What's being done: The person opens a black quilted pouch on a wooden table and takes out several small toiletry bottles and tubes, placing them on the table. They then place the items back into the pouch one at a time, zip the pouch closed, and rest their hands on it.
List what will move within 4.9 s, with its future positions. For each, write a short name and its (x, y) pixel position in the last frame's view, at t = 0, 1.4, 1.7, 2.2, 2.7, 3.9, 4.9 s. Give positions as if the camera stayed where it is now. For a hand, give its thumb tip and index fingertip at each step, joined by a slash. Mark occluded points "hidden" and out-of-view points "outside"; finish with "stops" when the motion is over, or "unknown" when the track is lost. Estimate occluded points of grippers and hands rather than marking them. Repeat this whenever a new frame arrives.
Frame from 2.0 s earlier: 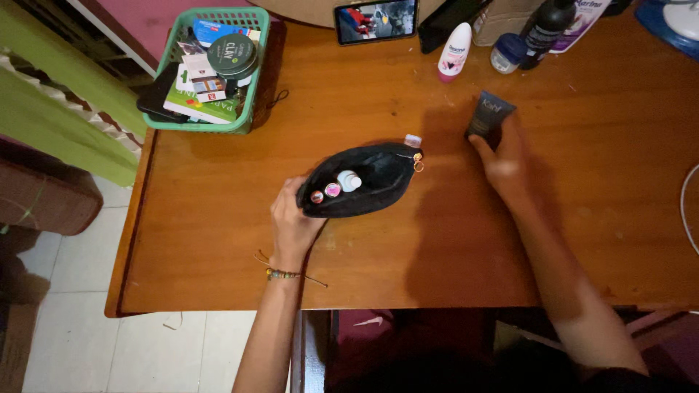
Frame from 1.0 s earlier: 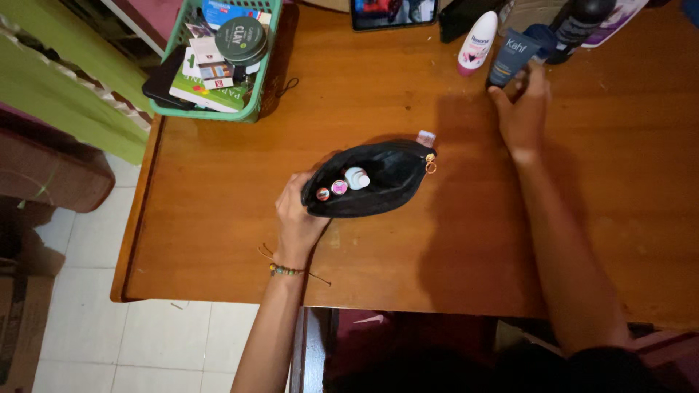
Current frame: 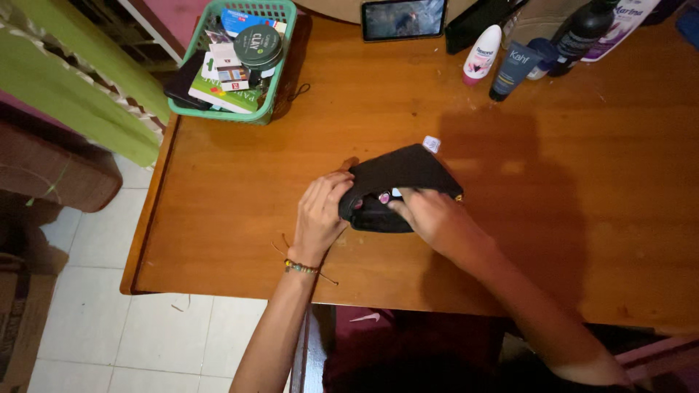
red and white spray bottle: (396, 193) (493, 132) (480, 122) (467, 87) (476, 87) (477, 86) (472, 91)
right hand: (394, 207)/(399, 194) (477, 151)/(493, 134) (465, 144)/(483, 129) (453, 103)/(474, 100) (462, 104)/(491, 83) (474, 100)/(498, 94) (374, 203)/(378, 197)

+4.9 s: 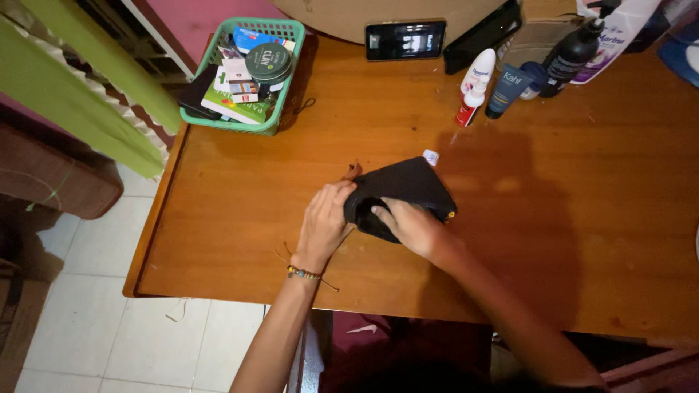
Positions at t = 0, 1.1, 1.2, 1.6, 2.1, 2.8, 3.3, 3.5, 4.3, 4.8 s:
small perfume bottle with black cap: hidden (564, 112) (561, 125) (508, 134) (503, 117) stops
right hand: (376, 210)/(380, 204) (576, 113)/(575, 103) (559, 119)/(563, 112) (504, 136)/(512, 126) (491, 133)/(508, 128) (488, 132)/(508, 119) (489, 132)/(509, 117) (490, 131)/(511, 115) (441, 206)/(441, 187) (389, 201)/(389, 190)

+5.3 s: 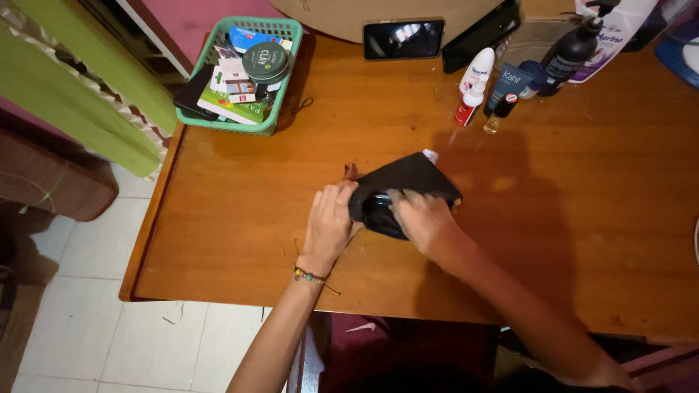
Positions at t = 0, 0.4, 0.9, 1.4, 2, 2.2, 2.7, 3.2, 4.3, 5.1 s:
black quilted pouch: (404, 186) (390, 192) (394, 188) (387, 180) stops
small perfume bottle with black cap: (500, 112) (500, 112) (500, 112) (500, 112) (500, 112) (500, 112) (500, 112) (500, 112) (511, 124) (508, 128)
slim clear vial with pink cap: (382, 201) (416, 200) (503, 153) (462, 149) (445, 96) stops
left hand: (360, 217)/(355, 182) (359, 211)/(349, 181) (348, 204)/(341, 175) (353, 203)/(338, 175) (350, 203)/(338, 176) (349, 203)/(338, 176) (353, 202)/(338, 173) (361, 206)/(339, 174) stops
right hand: (395, 212)/(393, 196) (414, 213)/(423, 191) (492, 152)/(503, 148) (453, 160)/(464, 149) (431, 112)/(450, 100) (429, 113)/(453, 101) (459, 132)/(470, 129) (497, 125)/(527, 91) (507, 125)/(530, 106) (505, 127)/(526, 108)

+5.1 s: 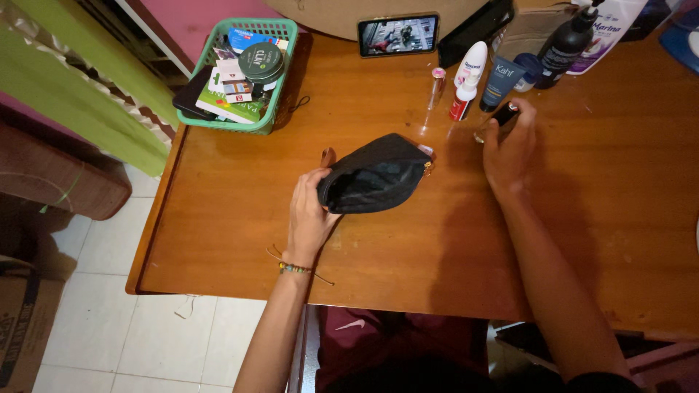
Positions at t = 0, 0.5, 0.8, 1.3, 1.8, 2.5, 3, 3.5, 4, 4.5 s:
small perfume bottle with black cap: (497, 121) (496, 122) (497, 120) (496, 121) (496, 122) (496, 121) (392, 210) (370, 194) hidden hidden
left hand: (350, 200)/(326, 169) (349, 200)/(326, 170) (350, 199)/(326, 170) (349, 200)/(325, 170) (346, 200)/(324, 171) (345, 201)/(323, 172) (348, 205)/(326, 173) (348, 206)/(326, 172) (337, 207)/(333, 174) (335, 197)/(334, 176)
right hand: (494, 121)/(514, 101) (493, 121)/(512, 100) (494, 120)/(513, 100) (493, 121)/(513, 100) (493, 123)/(515, 101) (493, 123)/(516, 103) (396, 219)/(416, 215) (372, 208)/(388, 196) (349, 202)/(349, 198) (341, 199)/(344, 198)

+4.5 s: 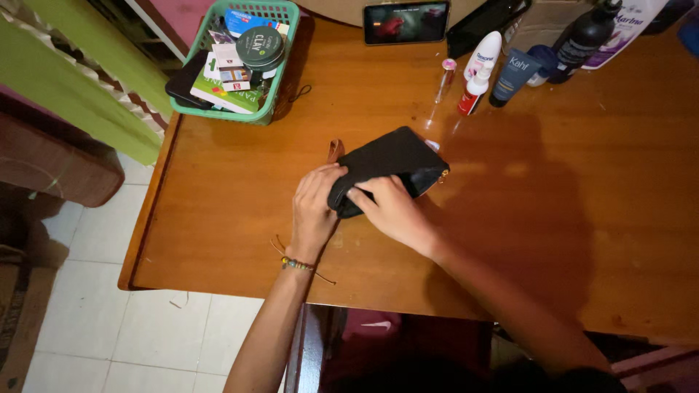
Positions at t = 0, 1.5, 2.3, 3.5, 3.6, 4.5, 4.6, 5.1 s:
red and white spray bottle: (474, 93) (478, 91) (488, 96) (490, 100) (490, 99) (479, 106) stops
right hand: (349, 192)/(352, 191) (471, 102)/(498, 67) (484, 101)/(512, 82) (488, 102)/(518, 81) (487, 102)/(518, 81) (489, 103)/(507, 80) stops

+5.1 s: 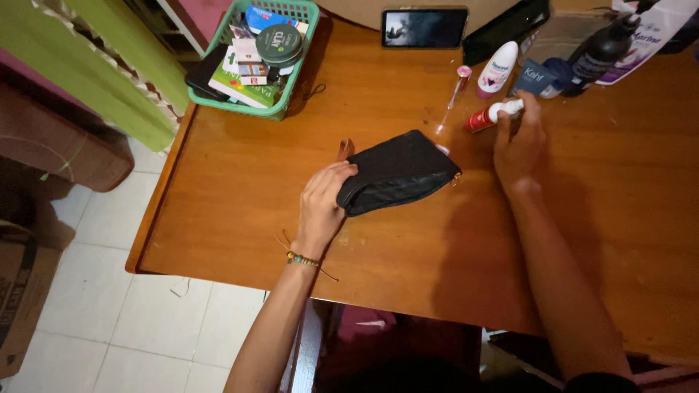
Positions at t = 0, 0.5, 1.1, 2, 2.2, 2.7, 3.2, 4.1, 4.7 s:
red and white spray bottle: (494, 114) (496, 110) (387, 183) (357, 186) stops
slim clear vial with pink cap: (458, 87) (458, 87) (458, 87) (458, 87) (458, 87) (458, 86) (455, 92) (401, 181) (380, 178)
left hand: (347, 189)/(352, 170) (346, 191)/(353, 169) (348, 183)/(348, 160) (357, 187)/(355, 167) stops
right hand: (503, 111)/(521, 91) (504, 112)/(523, 94) (394, 198)/(402, 181) (382, 206)/(379, 187) (434, 150)/(434, 144) (461, 93)/(475, 46) (451, 98)/(458, 68) (401, 198)/(410, 176) (371, 198)/(384, 176)

